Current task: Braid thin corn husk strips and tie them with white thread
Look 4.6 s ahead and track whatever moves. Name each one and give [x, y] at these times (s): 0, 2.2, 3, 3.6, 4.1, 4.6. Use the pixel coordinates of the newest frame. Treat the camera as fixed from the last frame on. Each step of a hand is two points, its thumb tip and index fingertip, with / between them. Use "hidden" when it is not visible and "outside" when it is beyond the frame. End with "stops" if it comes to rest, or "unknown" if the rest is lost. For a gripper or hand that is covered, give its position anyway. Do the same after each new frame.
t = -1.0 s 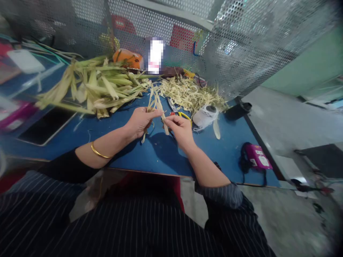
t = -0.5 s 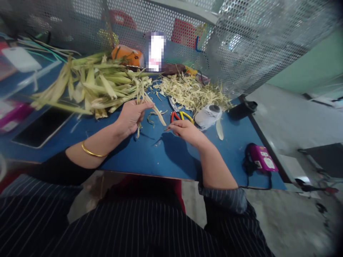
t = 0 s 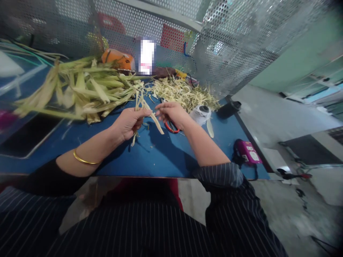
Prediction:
bundle of thin corn husk strips: [139, 114] [135, 113] [138, 111] [126, 104] stops
single pale corn husk strip: [156, 122] [150, 117] [144, 120] [141, 115] [141, 108] [143, 110]
left hand: [152, 113]/[142, 116] [146, 108]/[137, 111] [151, 108]/[147, 112] [140, 97]/[139, 102] [138, 97]/[137, 101] [140, 99]/[140, 103]
right hand: [160, 111]/[154, 109] [184, 101]/[184, 101] [171, 107]/[171, 111] [160, 120]/[161, 127] [150, 115]/[149, 113] [191, 80]/[194, 77]

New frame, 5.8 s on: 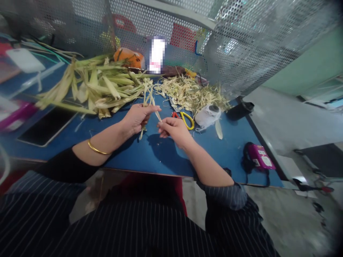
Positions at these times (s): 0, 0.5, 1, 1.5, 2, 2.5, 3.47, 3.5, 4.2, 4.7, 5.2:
bundle of thin corn husk strips: [146, 111] [152, 115] [153, 115] [150, 115] [152, 114] [156, 109] [160, 118] [160, 118] [161, 120] [164, 120] [165, 121]
single pale corn husk strip: [158, 116] [162, 115] [160, 112] [173, 104] hidden hidden hidden hidden hidden hidden hidden
left hand: [161, 108]/[159, 111] [163, 108]/[163, 111] [162, 99]/[162, 107] [154, 101]/[157, 107] [153, 98]/[156, 108] [158, 102]/[160, 116] [167, 117]/[167, 125] [166, 116]/[167, 124] [171, 120]/[169, 128] stops
right hand: [156, 122]/[159, 127] [161, 121]/[163, 124] [163, 119]/[163, 123] [178, 114]/[174, 112] [159, 124]/[163, 131] [173, 117]/[176, 124] [168, 122]/[170, 112] [169, 120]/[172, 110] [172, 116]/[174, 116] [175, 115]/[175, 116] [181, 111]/[181, 113]

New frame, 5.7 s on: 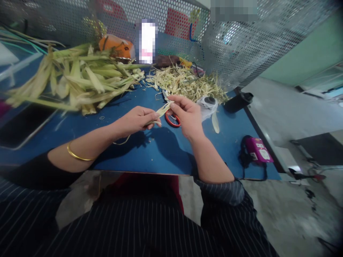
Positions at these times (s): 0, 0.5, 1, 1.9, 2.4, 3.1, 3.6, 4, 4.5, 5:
bundle of thin corn husk strips: [158, 114] [157, 112] [151, 113] [146, 128] [138, 129] [133, 127] [133, 126] [133, 123] stops
red and yellow scissors: [172, 116] [172, 116] [172, 116] hidden hidden [172, 112] [176, 101] [173, 106] [166, 115] [164, 117]
left hand: [161, 115]/[160, 127] [163, 119]/[164, 108] [156, 100]/[157, 108] [162, 113]/[161, 119] [161, 112]/[159, 123] [153, 110]/[153, 115] [151, 107]/[152, 113] [150, 101]/[151, 109] [144, 96]/[147, 101] [147, 98]/[150, 104]
right hand: [170, 104]/[170, 98] [173, 102]/[173, 103] [173, 101]/[174, 104] [160, 114]/[158, 110] [160, 113]/[160, 114] [178, 119]/[179, 112] [180, 111]/[179, 103] [165, 117]/[170, 99] [158, 123]/[162, 112] [156, 118]/[157, 118]

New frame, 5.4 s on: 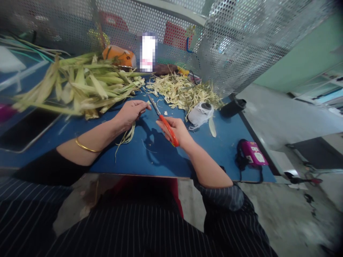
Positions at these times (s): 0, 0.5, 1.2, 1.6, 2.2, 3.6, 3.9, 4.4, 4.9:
bundle of thin corn husk strips: [133, 125] [119, 113] [116, 110] [118, 113] [120, 111] [130, 132] [130, 133] stops
red and yellow scissors: [164, 123] [181, 147] [165, 144] [163, 110] [166, 112] stops
left hand: [149, 104]/[151, 110] [128, 85]/[128, 90] [120, 78]/[121, 82] [125, 82]/[122, 84] [115, 79]/[115, 81] [149, 113]/[148, 116] [150, 114]/[149, 117] [151, 115]/[150, 119] [151, 116]/[150, 120]
right hand: [154, 122]/[158, 127] [179, 151]/[169, 141] [165, 146]/[159, 138] [166, 112]/[168, 105] [137, 134]/[143, 142] [193, 108]/[204, 102] [213, 113]/[215, 112] [202, 130]/[202, 132] [211, 139]/[214, 141]

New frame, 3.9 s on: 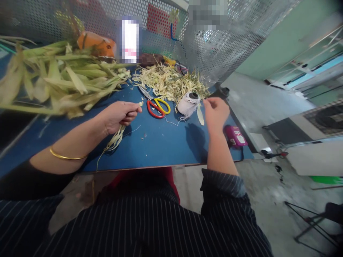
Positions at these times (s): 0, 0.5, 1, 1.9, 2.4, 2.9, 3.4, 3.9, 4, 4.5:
bundle of thin corn husk strips: [121, 129] [121, 131] [121, 132] [123, 132] [122, 132] [125, 134] [129, 136] [128, 132] stops
spool of white thread: [188, 104] [188, 104] [188, 104] [188, 104] [189, 105] [199, 108] [179, 119] [157, 110] [158, 109] [160, 110]
left hand: [139, 108]/[139, 111] [141, 108]/[139, 112] [141, 110]/[140, 114] [141, 112]/[141, 115] [143, 112]/[141, 116] [149, 112]/[145, 119] [155, 118]/[152, 123] [151, 114]/[140, 118] [152, 114]/[142, 119] [152, 118]/[141, 124]
right hand: [200, 103]/[202, 102] [191, 120]/[191, 122] [200, 127]/[203, 129] [209, 128]/[211, 130] [186, 101]/[200, 97] [203, 115]/[202, 97] [184, 130]/[185, 109] [171, 121]/[173, 100] [172, 116]/[172, 106] [171, 104]/[172, 102]

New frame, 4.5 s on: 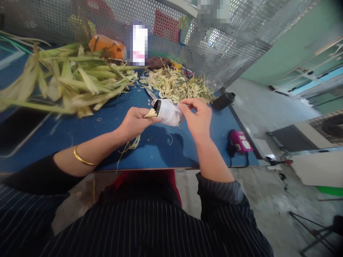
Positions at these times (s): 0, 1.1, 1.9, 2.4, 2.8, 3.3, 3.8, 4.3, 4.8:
spool of white thread: [168, 113] [171, 119] [167, 124] [166, 118] [170, 116] [165, 114] stops
left hand: [161, 121]/[149, 126] [162, 122]/[152, 127] [160, 121]/[149, 124] [156, 114]/[147, 117] [159, 113]/[146, 119] [158, 116]/[148, 118] [158, 117]/[148, 120] [157, 116]/[148, 119] [156, 115]/[147, 118]
right hand: [179, 107]/[180, 105] [199, 95]/[198, 97] [216, 87]/[213, 88] [183, 123]/[185, 112] [171, 127]/[179, 110] [179, 114]/[181, 107] [181, 108]/[184, 113] [182, 126]/[182, 123] [195, 145]/[195, 139]

